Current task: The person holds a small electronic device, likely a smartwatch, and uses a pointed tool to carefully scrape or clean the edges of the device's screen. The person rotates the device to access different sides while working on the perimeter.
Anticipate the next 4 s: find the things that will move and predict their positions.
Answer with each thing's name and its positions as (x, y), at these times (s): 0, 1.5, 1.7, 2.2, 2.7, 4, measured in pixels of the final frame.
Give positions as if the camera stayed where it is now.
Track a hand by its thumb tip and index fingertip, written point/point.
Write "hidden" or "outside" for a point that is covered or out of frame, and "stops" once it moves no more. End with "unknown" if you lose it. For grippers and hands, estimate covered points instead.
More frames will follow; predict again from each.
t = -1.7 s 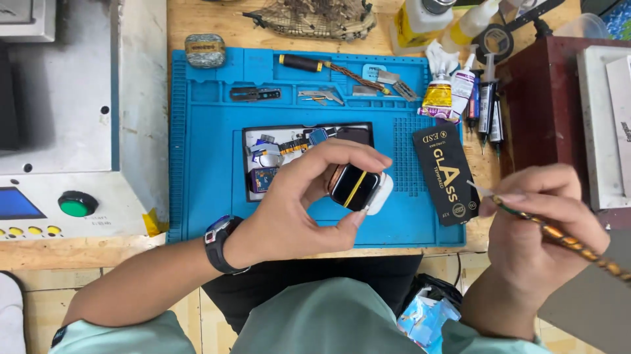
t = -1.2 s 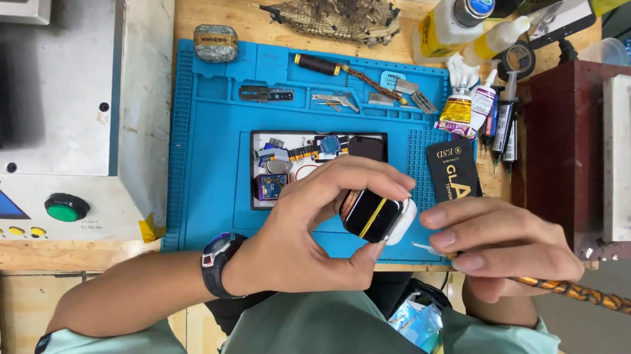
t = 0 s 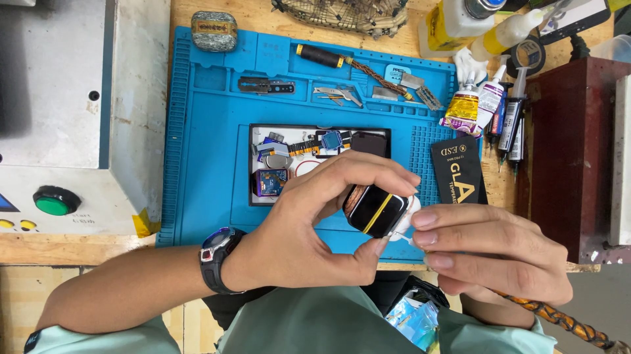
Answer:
smartwatch bundle with yellow rubber band and white piece: (380, 210) (389, 215) (389, 214) (383, 209) (379, 207) (376, 188)
craft knife with orange and green patterned handle: (515, 298) (489, 241) (488, 241) (471, 241) (465, 241) (522, 276)
left hand: (383, 241)/(403, 189) (390, 241)/(420, 194) (393, 240)/(419, 192) (385, 235)/(411, 195) (381, 233)/(408, 196) (380, 203)/(387, 173)
right hand: (443, 288)/(439, 259) (418, 232)/(476, 233) (420, 232)/(474, 233) (405, 232)/(454, 246) (400, 232)/(446, 250) (505, 231)/(511, 228)

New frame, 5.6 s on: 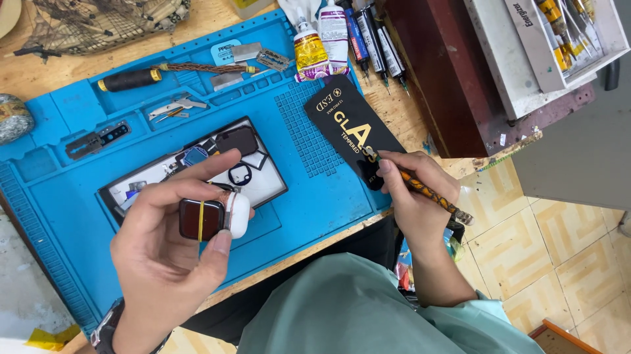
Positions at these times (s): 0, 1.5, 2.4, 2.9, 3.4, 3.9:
smartwatch bundle with yellow rubber band and white piece: (212, 218) hidden (157, 253) (149, 260) stops
craft knife with orange and green patterned handle: (419, 187) (407, 169) (354, 235) (321, 271) (305, 276) (305, 275)
right hand: (384, 159)/(383, 156) (378, 151)/(380, 147) (317, 263)/(289, 226) (285, 282)/(256, 251) (268, 284)/(245, 250) (268, 284)/(242, 251)

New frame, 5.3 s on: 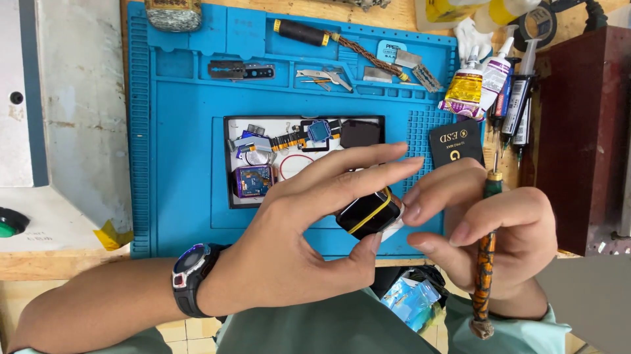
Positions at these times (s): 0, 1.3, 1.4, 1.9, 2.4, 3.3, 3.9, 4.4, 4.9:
smartwatch bundle with yellow rubber band and white piece: (370, 215) (369, 217) (366, 217) (365, 217) (365, 213) (368, 212) (369, 210) (391, 190) (386, 196)
craft knife with orange and green patterned handle: (487, 246) (476, 240) (473, 240) (465, 238) (463, 235) (465, 233) (470, 231) (608, 286) (537, 259)
left hand: (375, 235)/(412, 163) (378, 235)/(414, 174) (379, 235)/(413, 177) (376, 229)/(410, 184) (376, 223)/(417, 179) (378, 226)/(396, 189) (378, 237)/(423, 172) (394, 208)/(415, 135) (391, 215)/(407, 170)
right hand: (423, 245)/(467, 232) (415, 240)/(452, 241) (410, 239)/(448, 241) (404, 236)/(434, 245) (398, 231)/(426, 233) (401, 228)/(422, 221) (411, 229)/(433, 209) (607, 242)/(619, 241) (505, 221)/(503, 217)

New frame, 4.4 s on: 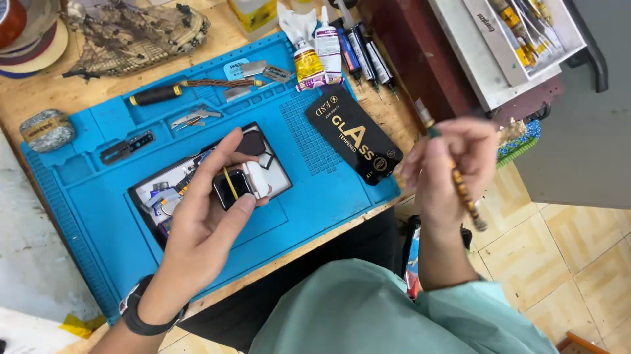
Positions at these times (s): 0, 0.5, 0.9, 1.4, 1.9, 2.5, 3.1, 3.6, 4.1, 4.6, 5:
smartwatch bundle with yellow rubber band and white piece: (240, 185) (247, 190) (249, 196) (247, 201) (210, 216) (188, 211) (188, 216) (188, 216) (189, 215) (203, 215) (204, 216)
craft knife with orange and green patterned handle: (453, 169) (431, 172) (415, 169) (414, 169) (389, 117) (306, 196) (294, 201) (292, 206) (307, 161) (292, 176) (285, 177)
left hand: (250, 197)/(236, 135) (262, 203)/(253, 162) (266, 213)/(259, 174) (264, 210)/(262, 177) (232, 223)/(222, 184) (209, 220)/(188, 187) (213, 227)/(182, 187) (213, 228)/(181, 187) (212, 232)/(184, 186) (228, 228)/(201, 181) (228, 229)/(203, 183)
right hand: (434, 135)/(441, 130) (390, 154)/(389, 151) (380, 151)/(380, 147) (378, 152)/(379, 148) (363, 132)/(360, 113) (288, 214)/(277, 201) (274, 220)/(267, 205) (276, 223)/(263, 209) (287, 165)/(282, 163) (273, 207)/(274, 198) (266, 209)/(267, 199)

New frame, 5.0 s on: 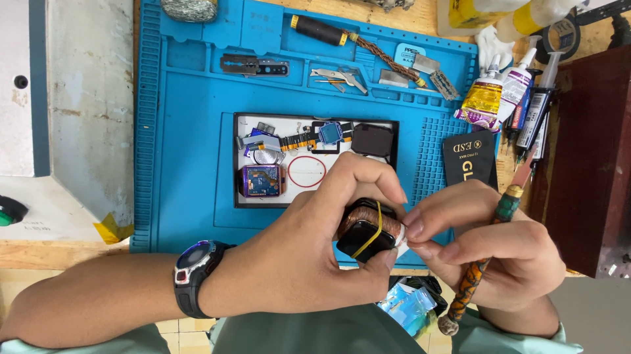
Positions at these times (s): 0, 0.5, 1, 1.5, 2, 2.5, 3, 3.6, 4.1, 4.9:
smartwatch bundle with yellow rubber band and white piece: (371, 230) (368, 228) (368, 228) (370, 228) (370, 229) (372, 223) (392, 209) (399, 200) (409, 201) (393, 310)
craft knife with orange and green patterned handle: (489, 244) (478, 242) (478, 239) (472, 233) (468, 233) (506, 230) (550, 279) (548, 271) (543, 272) outside
left hand: (390, 261)/(397, 197) (390, 257)/(398, 199) (389, 255)/(400, 200) (388, 257)/(399, 204) (387, 258)/(398, 207) (390, 247)/(397, 199) (396, 221)/(393, 179) (402, 209)/(396, 172) (409, 209)/(406, 170) (415, 309)/(402, 304)
right hand: (422, 253)/(452, 254) (414, 255)/(440, 248) (414, 251)/(439, 243) (411, 243)/(437, 231) (409, 246)/(434, 232) (488, 245)/(468, 196) (534, 248)/(537, 241) (527, 237)/(524, 232) (526, 234)/(520, 230) outside

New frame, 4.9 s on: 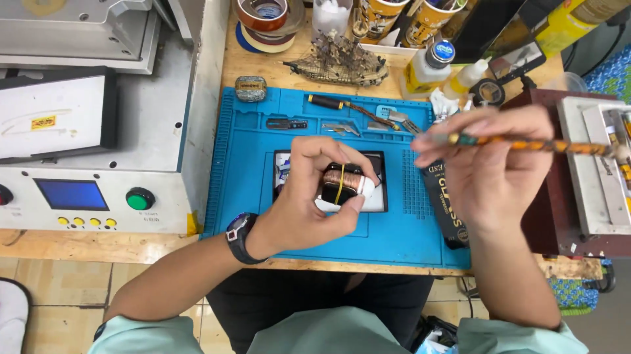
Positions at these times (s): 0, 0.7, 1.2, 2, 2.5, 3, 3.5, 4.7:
smartwatch bundle with yellow rubber band and white piece: (345, 185) (344, 193) (340, 192) (347, 192) (355, 196) (355, 200) (351, 200) (345, 198)
craft knife with orange and green patterned handle: (527, 145) (467, 226) (464, 236) (461, 190) (426, 194) (421, 189) (414, 201) (406, 213)
left hand: (362, 197)/(341, 165) (361, 209)/(343, 173) (357, 209)/(340, 168) (364, 212)/(349, 169) (370, 218)/(363, 173) (368, 224)/(364, 177) (365, 222)/(361, 182) (356, 211)/(348, 182)
right hand: (497, 144)/(478, 134) (436, 233)/(420, 214) (424, 236)/(413, 218) (442, 187)/(426, 178) (386, 202)/(401, 193) (384, 202)/(397, 190) (383, 210)/(388, 204) (373, 208)/(374, 202)

